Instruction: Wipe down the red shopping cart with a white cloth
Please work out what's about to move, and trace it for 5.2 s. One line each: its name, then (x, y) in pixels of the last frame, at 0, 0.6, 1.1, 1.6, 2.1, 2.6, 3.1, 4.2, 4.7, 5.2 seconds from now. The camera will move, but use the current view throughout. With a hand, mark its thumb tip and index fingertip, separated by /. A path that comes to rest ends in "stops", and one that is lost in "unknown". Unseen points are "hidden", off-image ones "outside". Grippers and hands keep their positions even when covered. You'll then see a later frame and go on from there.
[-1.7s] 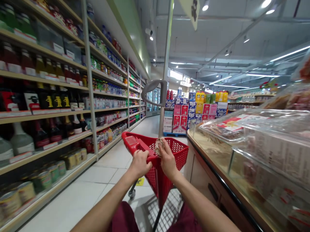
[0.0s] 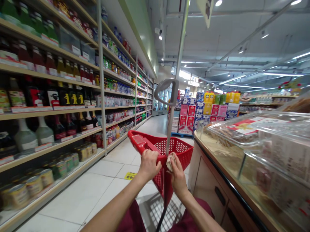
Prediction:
red shopping cart: (162, 161) (163, 160) (162, 159) (160, 161) (156, 163) stops
white cloth: (170, 162) (171, 178) (171, 173) (173, 162) (169, 158) (163, 159) (165, 149) (160, 151) (149, 149) (155, 151)
left hand: (158, 161)/(159, 159) (162, 164)/(162, 161) (163, 166)/(164, 162) (163, 166)/(164, 156) (169, 164)/(163, 159) (159, 157)/(157, 147) (159, 152)/(157, 144) (160, 154)/(162, 148) (151, 151)/(151, 146) (155, 153)/(157, 148)
right hand: (173, 174)/(170, 162) (175, 182)/(169, 170) (174, 181)/(170, 169) (177, 173)/(172, 161) (174, 161)/(165, 155) (171, 162)/(161, 156) (166, 150)/(166, 141) (173, 149)/(173, 140) (174, 151)/(174, 142) (173, 154)/(170, 148)

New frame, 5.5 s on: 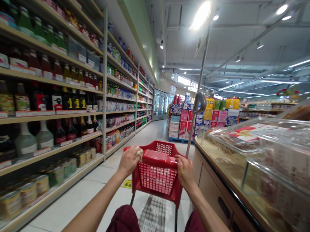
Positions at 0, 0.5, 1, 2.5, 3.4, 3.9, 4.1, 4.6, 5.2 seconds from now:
white cloth: (139, 153) (146, 153) (167, 159) (154, 156) (140, 150) (137, 150) (153, 154) (170, 159) (178, 161)
left hand: (139, 155)/(141, 150) (147, 153)/(149, 149) (169, 162)/(171, 157) (155, 160)/(157, 152) (142, 151)/(142, 147) (139, 151)/(140, 147) (154, 156)/(156, 152) (170, 162)/(173, 158) (177, 168)/(181, 163)
right hand: (179, 159)/(174, 156) (182, 160)/(177, 158) (182, 162)/(178, 157) (184, 158)/(180, 153) (179, 159)/(175, 156) (183, 160)/(178, 157) (184, 160)/(179, 157) (183, 161)/(179, 159) (185, 162)/(181, 156)

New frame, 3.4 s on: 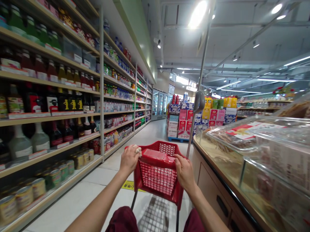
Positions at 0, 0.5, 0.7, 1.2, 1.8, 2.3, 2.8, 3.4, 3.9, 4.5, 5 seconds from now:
white cloth: (138, 151) (134, 151) (151, 155) (168, 159) (175, 161) (176, 160) (168, 156) (155, 153) (149, 152) (155, 158) (146, 154)
left hand: (139, 152)/(140, 148) (136, 152)/(137, 148) (151, 157)/(154, 153) (168, 163)/(171, 159) (174, 169)/(179, 163) (177, 166)/(179, 162) (168, 160)/(171, 155) (156, 156)/(158, 151) (150, 154)/(152, 150) (154, 162)/(158, 156) (147, 157)/(149, 151)
right hand: (177, 159)/(173, 156) (181, 160)/(176, 157) (182, 160)/(176, 157) (181, 161)/(176, 159) (183, 162)/(179, 156) (182, 162)/(179, 155) (187, 161)/(183, 154) (183, 161)/(178, 158) (183, 162)/(178, 160) stops

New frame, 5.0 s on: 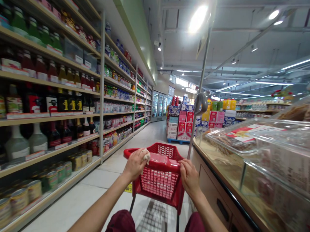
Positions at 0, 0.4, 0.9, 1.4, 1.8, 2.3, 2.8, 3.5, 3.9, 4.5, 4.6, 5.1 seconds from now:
white cloth: (146, 156) (159, 161) (164, 163) (160, 160) (148, 155) (152, 155) (153, 155) (163, 160) (156, 158) (149, 153) (149, 155) (154, 155)
left hand: (147, 159)/(149, 153) (158, 167)/(163, 161) (162, 170)/(167, 164) (159, 165)/(163, 159) (148, 157)/(150, 153) (152, 156)/(155, 152) (153, 156)/(155, 151) (161, 163)/(164, 157) (156, 159)/(158, 153) (149, 154)/(150, 151) (150, 154)/(152, 152) (154, 157)/(156, 152)

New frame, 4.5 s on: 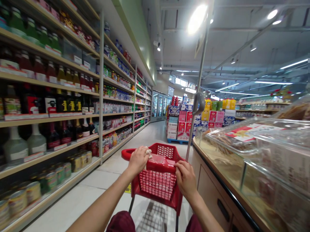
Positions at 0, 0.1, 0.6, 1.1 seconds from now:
white cloth: (148, 153) (149, 155) (153, 156) (153, 161)
left hand: (148, 154)/(149, 151) (150, 155)/(151, 152) (154, 157)/(155, 152) (151, 171)/(154, 154)
right hand: (178, 168)/(174, 166) (178, 168)/(174, 166) (179, 167)/(175, 163) (152, 166)/(150, 156)

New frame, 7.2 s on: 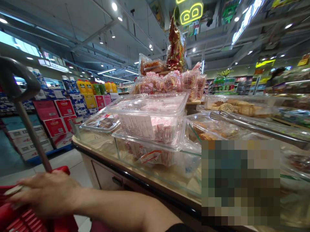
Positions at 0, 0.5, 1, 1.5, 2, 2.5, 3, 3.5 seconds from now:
white cloth: hidden (59, 165) (37, 179) (20, 189) outside (17, 194) (30, 181) outside

